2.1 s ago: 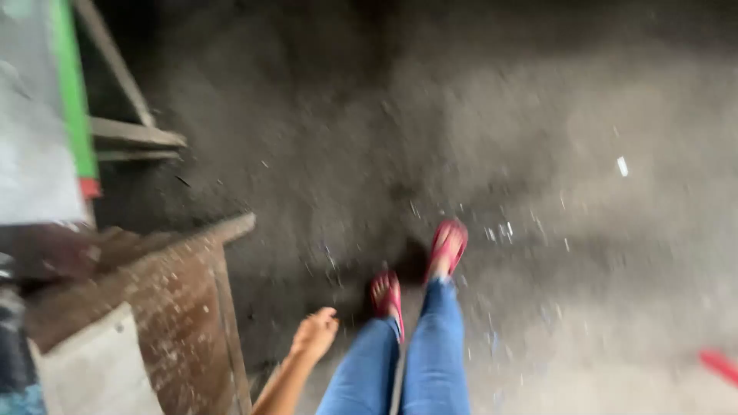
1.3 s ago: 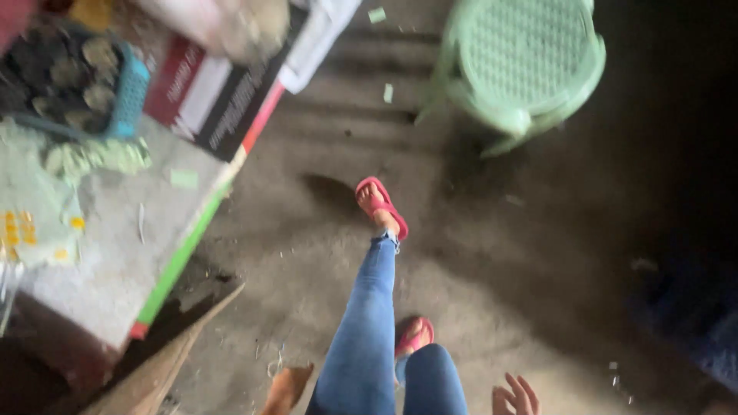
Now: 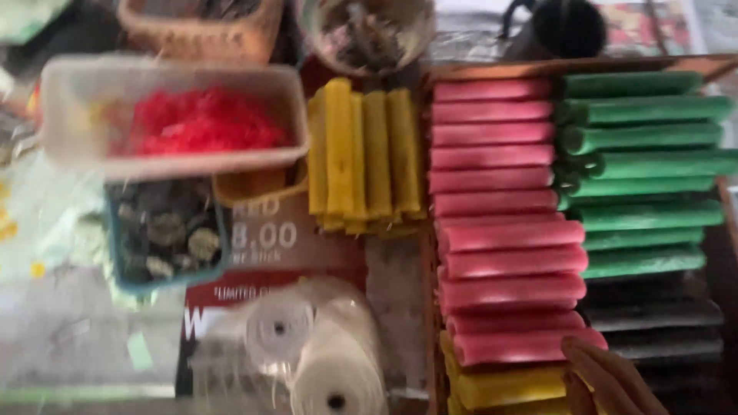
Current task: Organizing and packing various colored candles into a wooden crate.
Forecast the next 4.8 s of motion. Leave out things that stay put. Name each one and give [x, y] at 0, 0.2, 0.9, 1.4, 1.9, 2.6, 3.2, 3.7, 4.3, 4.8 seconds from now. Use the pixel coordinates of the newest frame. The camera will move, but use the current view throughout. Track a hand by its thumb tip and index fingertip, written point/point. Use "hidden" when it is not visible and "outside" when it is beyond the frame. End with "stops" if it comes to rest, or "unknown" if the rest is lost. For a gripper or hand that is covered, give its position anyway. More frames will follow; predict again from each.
left hand: outside/[415, 395] [418, 387]/[407, 369] outside [353, 363]/[296, 335] outside outside outside unknown
right hand: [556, 370]/[551, 354] [551, 383]/[543, 369] outside outside outside outside outside outside outside outside

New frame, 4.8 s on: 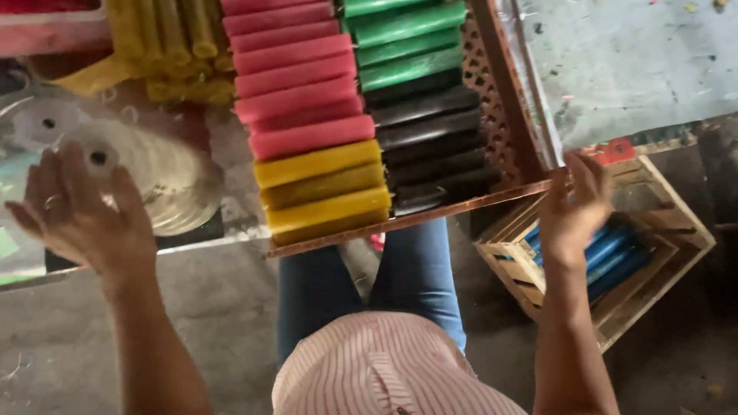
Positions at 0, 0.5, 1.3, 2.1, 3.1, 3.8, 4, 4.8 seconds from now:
left hand: [111, 164]/[74, 143] [117, 167]/[78, 142] [276, 189]/[268, 167] [301, 182]/[285, 158] [295, 131]/[270, 97] [318, 129]/[287, 98] [268, 52]/[232, 21] [154, 24]/[109, 15]
right hand: [567, 165]/[567, 153] [415, 113]/[417, 95] [303, 213]/[289, 193] [450, 161]/[447, 142] [384, 173]/[385, 159] [451, 77]/[461, 74] [454, 113]/[464, 71] [453, 154]/[460, 136]

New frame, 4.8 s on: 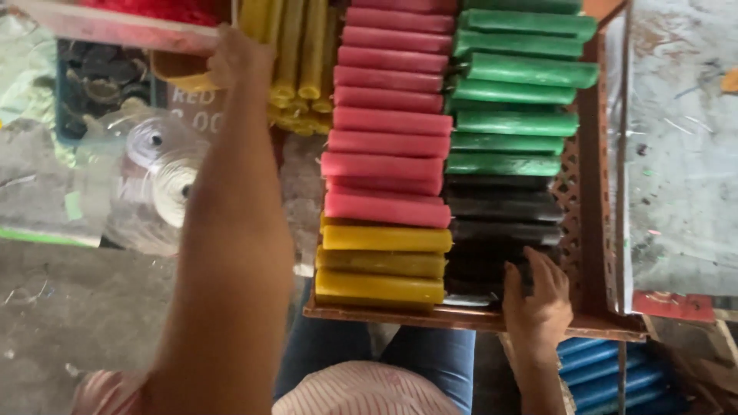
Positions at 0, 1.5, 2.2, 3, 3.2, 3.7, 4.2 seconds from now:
pair of yellow candles: [256, 40] [522, 185] [510, 195] stops
pair of yellow candles: hidden hidden hidden [260, 32] [264, 18] [563, 154] [516, 159]
left hand: [267, 50]/[230, 33] [475, 196]/[502, 153] [312, 13]/outside [299, 83]/[253, 26] [300, 75]/[253, 8] [505, 199]/[566, 126] [497, 119]/[518, 65]
right hand: [515, 265]/[528, 250] [520, 266]/[532, 251] [525, 268]/[530, 256] [524, 268]/[529, 257] [529, 268]/[534, 257] [553, 276]/[566, 265] [551, 276]/[555, 264]

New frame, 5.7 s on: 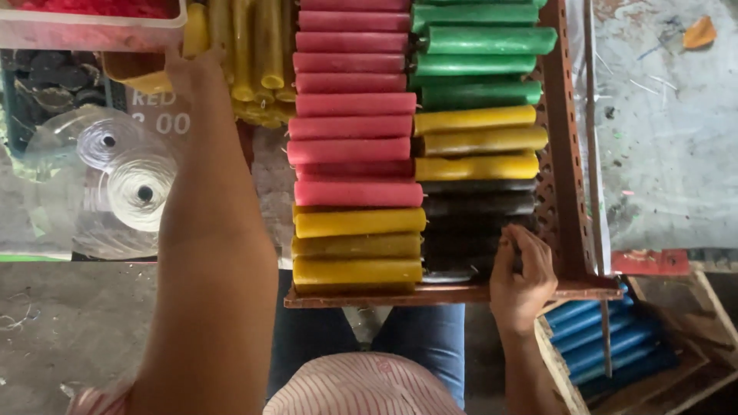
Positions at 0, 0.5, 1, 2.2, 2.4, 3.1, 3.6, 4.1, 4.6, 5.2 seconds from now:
pair of yellow candles: [196, 32] [327, 90] [485, 244] [475, 260] stops
pair of yellow candles: hidden hidden hidden [225, 56] [224, 55] [229, 37] [507, 140] [481, 213] stops
left hand: [219, 52]/[182, 37] [338, 104]/[307, 82] [477, 256]/[488, 224] [287, 54]/[222, 29] [278, 59]/[227, 28] [272, 50]/[222, 17] [465, 181]/[470, 105] [465, 192]/[469, 169] [284, 89]/[247, 42] [275, 71]/[235, 26]
right hand: [512, 239]/[510, 230] [543, 225]/[544, 212] [549, 223]/[550, 210] [544, 231]/[548, 213] [540, 231]/[545, 215] [542, 229]/[544, 210] [613, 172]/[606, 148] [526, 198]/[529, 180] [532, 223]/[551, 204] [526, 226]/[537, 207]

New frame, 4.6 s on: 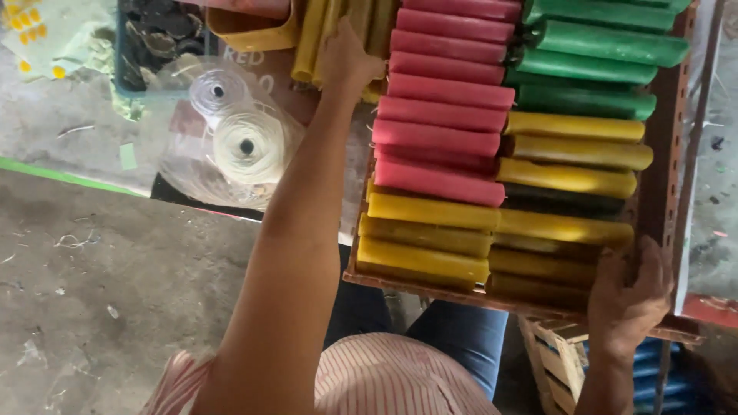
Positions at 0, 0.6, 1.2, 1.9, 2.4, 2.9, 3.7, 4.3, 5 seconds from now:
pair of yellow candles: [346, 29] [350, 18] [572, 74] [585, 189] [578, 191] stops
pair of yellow candles: hidden hidden hidden [323, 27] [323, 27] [324, 27] [325, 35] [323, 50] [576, 40]
left hand: [374, 69]/[348, 15] [367, 48]/outside [482, 114]/[526, 54] [585, 201]/[570, 178] [369, 2]/[351, 9] [324, 54]/[306, 71] [331, 61]/[299, 61] [301, 71]/[302, 105] [509, 38]/[504, 21]
right hand: [614, 254]/[642, 239] [608, 257]/[627, 239] [628, 257]/[647, 244] [629, 256]/[647, 244] [640, 274]/[634, 255] [632, 270]/[643, 251] [626, 264]/[632, 252] [620, 265]/[633, 253] [628, 262]/[632, 249]

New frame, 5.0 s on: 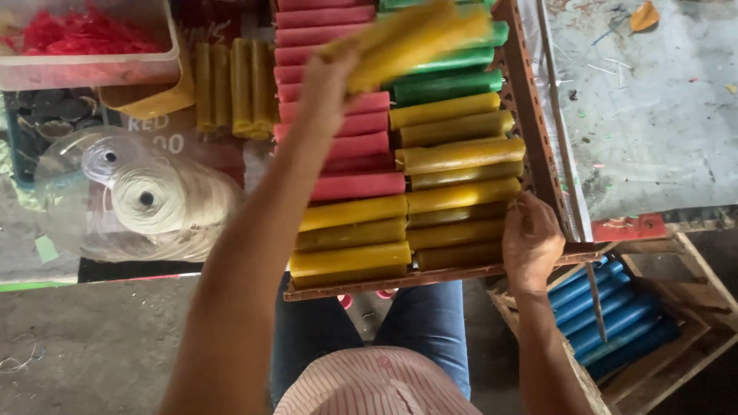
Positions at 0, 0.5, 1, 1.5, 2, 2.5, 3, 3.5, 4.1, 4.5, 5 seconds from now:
pair of yellow candles: [404, 40] [455, 76] [440, 73] stops
pair of yellow candles: [251, 83] [251, 83] [251, 83] [248, 72] [241, 62] [457, 97] [456, 117] stops
pair of yellow candles: [212, 85] [212, 85] [212, 85] [212, 85] [212, 85] [212, 85] [212, 85] [212, 85] [204, 76] [198, 79] [319, 99]
left hand: [353, 51]/[350, 39] [437, 86]/[416, 48] [381, 54]/[364, 31] [271, 110]/[225, 77] [267, 64]/[213, 23] [406, 135]/[446, 75] [281, 62]/[277, 66] [211, 103]/[193, 121] [208, 95]/[187, 106] [207, 89]/[172, 101] [296, 147]/[273, 121]
right hand: [519, 207]/[519, 195] [519, 206]/[519, 196] [517, 205]/[515, 194] [514, 204]/[513, 190] [511, 205]/[512, 193] [512, 204]/[511, 193] [514, 200]/[513, 192] [517, 204]/[517, 191] [512, 202]/[512, 191] [510, 198]/[512, 189] [532, 191]/[537, 182]

